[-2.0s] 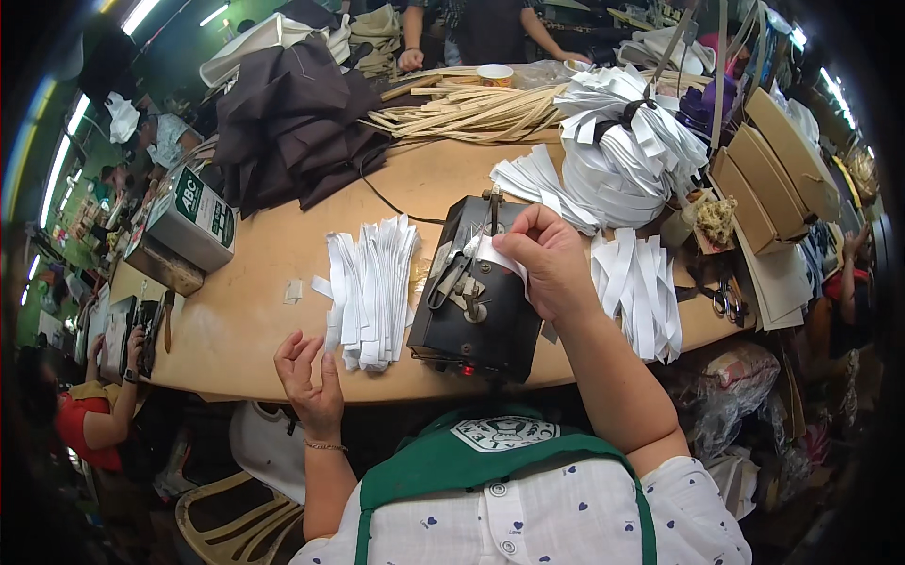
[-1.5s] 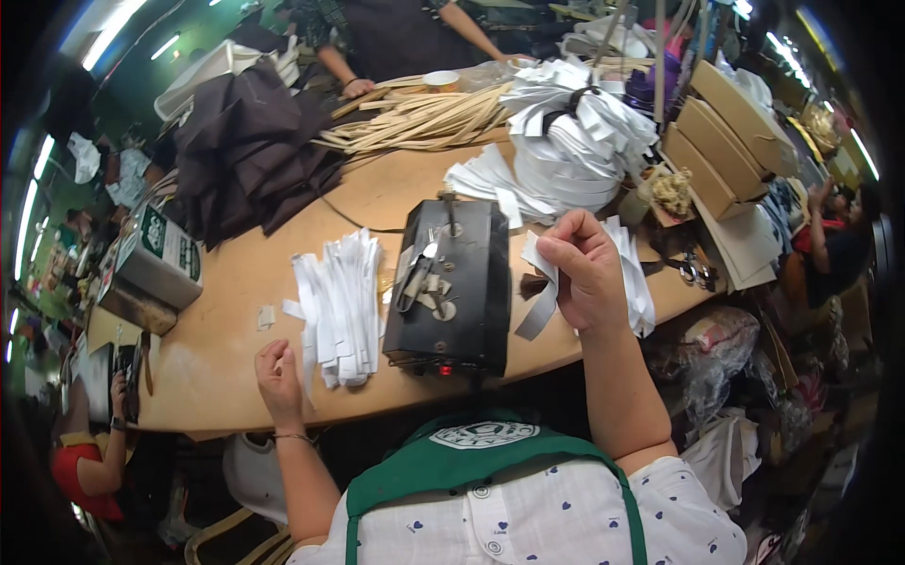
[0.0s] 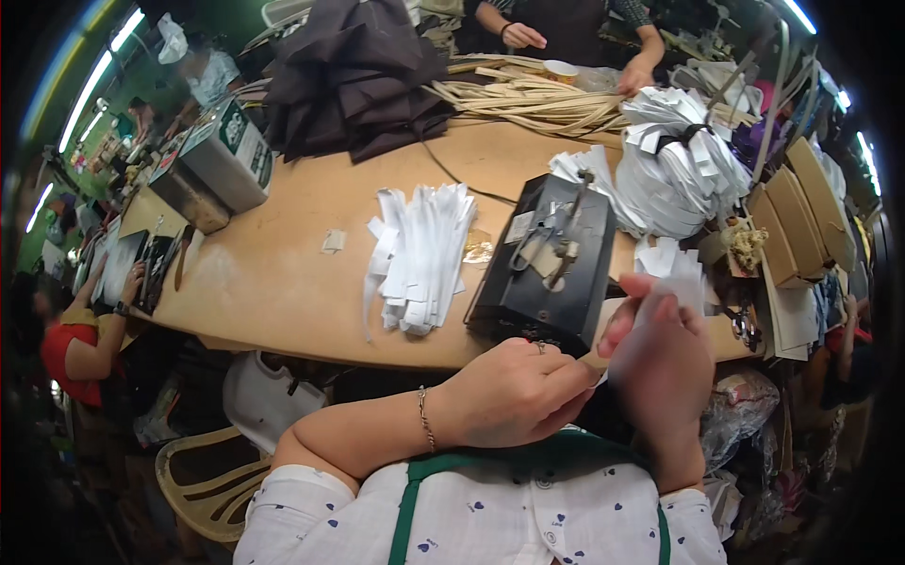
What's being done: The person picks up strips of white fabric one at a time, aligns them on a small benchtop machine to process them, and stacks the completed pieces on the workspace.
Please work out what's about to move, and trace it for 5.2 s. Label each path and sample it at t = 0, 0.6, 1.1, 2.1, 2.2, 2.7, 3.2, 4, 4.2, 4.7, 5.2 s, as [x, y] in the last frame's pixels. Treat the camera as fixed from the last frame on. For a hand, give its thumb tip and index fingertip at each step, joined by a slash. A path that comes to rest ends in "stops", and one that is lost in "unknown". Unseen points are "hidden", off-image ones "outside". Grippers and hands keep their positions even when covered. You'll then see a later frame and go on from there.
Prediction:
white fabric strip: [608, 360] [636, 281] [614, 270] [676, 388] [684, 400] [677, 340] [611, 262] [646, 279] [700, 273] hidden hidden
white fabric strip: [372, 282] [372, 282] [372, 282] [372, 282] [372, 282] [372, 282] [372, 282] [365, 272] [361, 270] [565, 283] [642, 292]
left hand: [572, 398]/[589, 382] [427, 323]/[433, 300] [415, 313]/[419, 295] [655, 368]/[657, 386] [665, 359]/[663, 380] [655, 405]/[641, 399] [363, 288]/[356, 279] [366, 277]/[354, 281] [361, 268]/[360, 277] [495, 328]/[490, 310] [500, 306]/[493, 268]
right hand: [676, 294]/[631, 286] [627, 240]/[620, 232] [588, 212]/[588, 211] [706, 420]/[702, 402] [724, 411]/[718, 395] [685, 311]/[681, 301] [602, 215]/[604, 213] [645, 234]/[650, 226] [704, 232]/[705, 231] [605, 327]/[580, 289] [644, 251]/[627, 254]

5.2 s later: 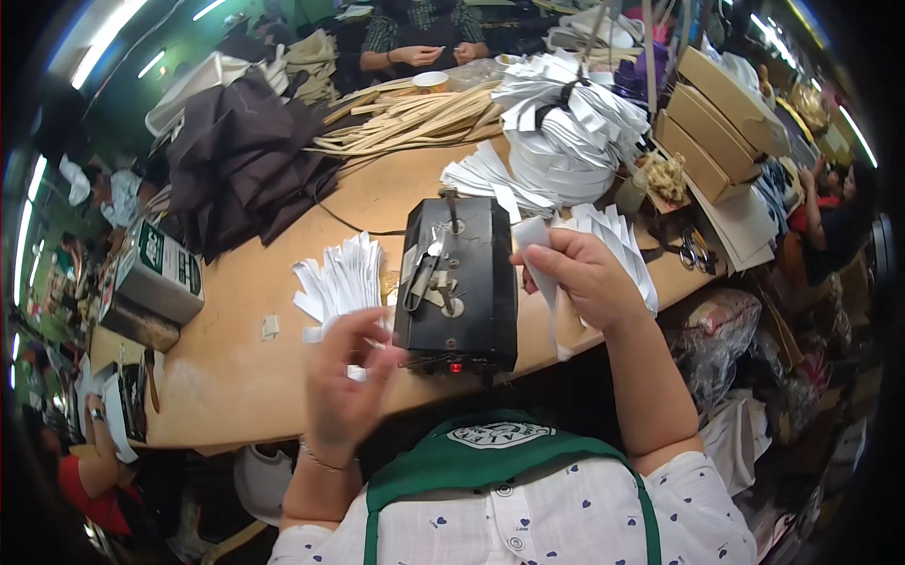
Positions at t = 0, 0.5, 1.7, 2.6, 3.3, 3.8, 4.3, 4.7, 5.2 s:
white fabric strip: [546, 282] [508, 261] [594, 348] [508, 273] [493, 261] [621, 242] [614, 255] [624, 269] hidden
white fabric strip: hidden hidden hidden hidden hidden hidden [304, 301] [287, 304] [473, 385]
left hand: [398, 355]/[381, 321] [295, 369]/[281, 362] [593, 296]/[619, 315] [291, 376]/[282, 373] [304, 378]/[296, 375] [324, 335]/[316, 345] [318, 321]/[311, 337] [276, 321]/[285, 319] [390, 463]/[410, 436]
right hand: [529, 242]/[516, 250] [477, 225]/[476, 223] [695, 377]/[672, 364] [470, 220]/[473, 221] [454, 225]/[457, 216] [612, 195]/[614, 196] [603, 217]/[614, 209] [623, 238]/[629, 227] [446, 393]/[399, 388]

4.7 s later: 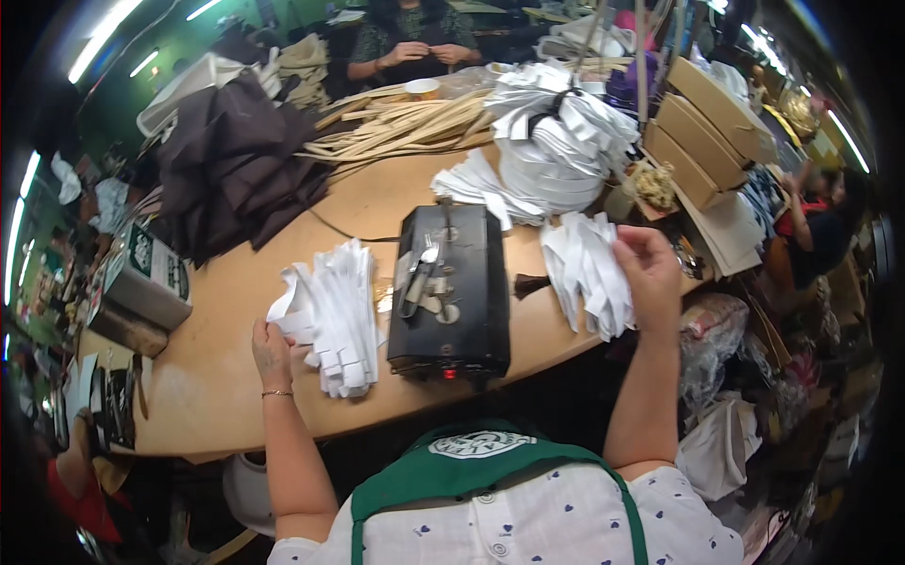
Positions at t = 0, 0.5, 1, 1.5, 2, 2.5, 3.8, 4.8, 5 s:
white fabric strip: [283, 308] [478, 383] [499, 390] [523, 320] [493, 257] [479, 261] [605, 316] [495, 266] [497, 266]
left hand: [272, 324]/[281, 322] [395, 462]/[416, 434] [484, 402]/[473, 331] [398, 375]/[374, 328] [295, 384]/[286, 376] [292, 387]/[286, 380] [612, 352]/[603, 340] [303, 400]/[295, 395] [302, 397]/[297, 393]
right hand: [616, 246]/[622, 235] [454, 390]/[405, 387] [486, 415]/[480, 435] [521, 296]/[522, 287] [477, 232]/[485, 228] [458, 238]/[469, 230] [612, 297]/[606, 294] [464, 232]/[466, 226] [465, 231]/[466, 226]

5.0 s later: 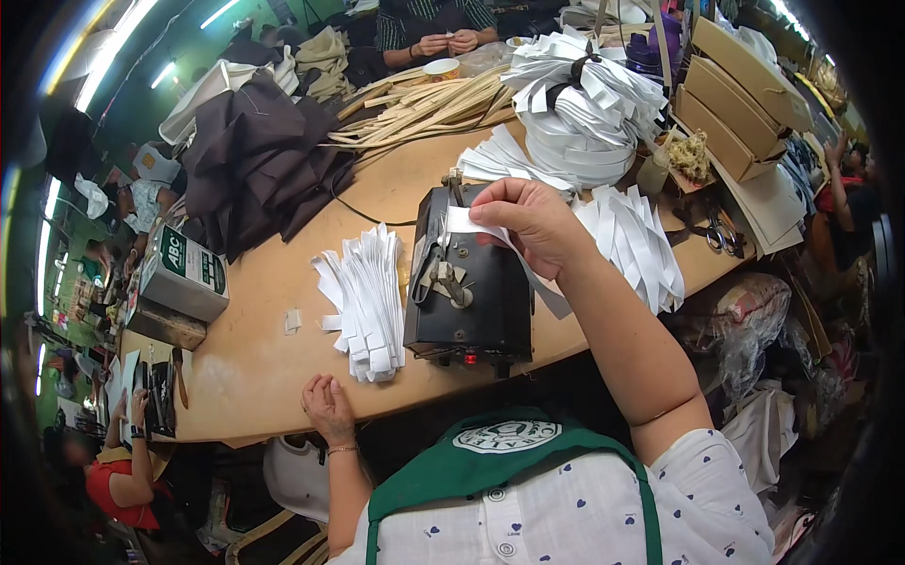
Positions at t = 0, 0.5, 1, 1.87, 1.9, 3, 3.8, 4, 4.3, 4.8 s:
white fabric strip: [512, 247] [671, 197] hidden hidden hidden hidden hidden hidden hidden hidden
white fabric strip: hidden hidden [338, 313] [406, 469] [413, 466] [556, 287] [508, 240] [508, 240] [532, 236] [638, 330]
left hand: [333, 383]/[329, 379] [348, 328]/[346, 336] [339, 310]/[341, 319] [374, 459]/[379, 463] [383, 449]/[388, 454] [336, 343]/[304, 310] [335, 370]/[314, 358] [335, 370]/[314, 358] [325, 379]/[320, 368] [591, 320]/[629, 347]
right hand: [476, 212]/[477, 206] [663, 163]/[665, 155] [664, 195]/[666, 190] [398, 415]/[381, 397] [404, 410]/[384, 394] [530, 237]/[528, 231] [473, 218]/[474, 210] [471, 218]/[471, 210] [519, 198]/[519, 193] [687, 283]/[668, 281]

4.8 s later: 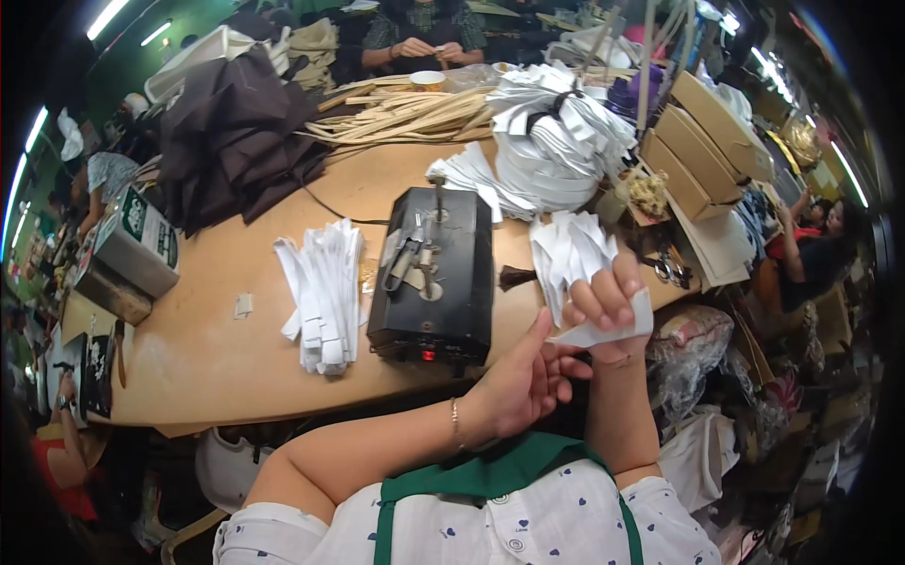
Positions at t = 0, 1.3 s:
white fabric strip: [601, 329] [501, 264]
left hand: [551, 324]/[584, 352] [248, 352]/[249, 348]
right hand: [647, 290]/[630, 289] [489, 223]/[484, 219]

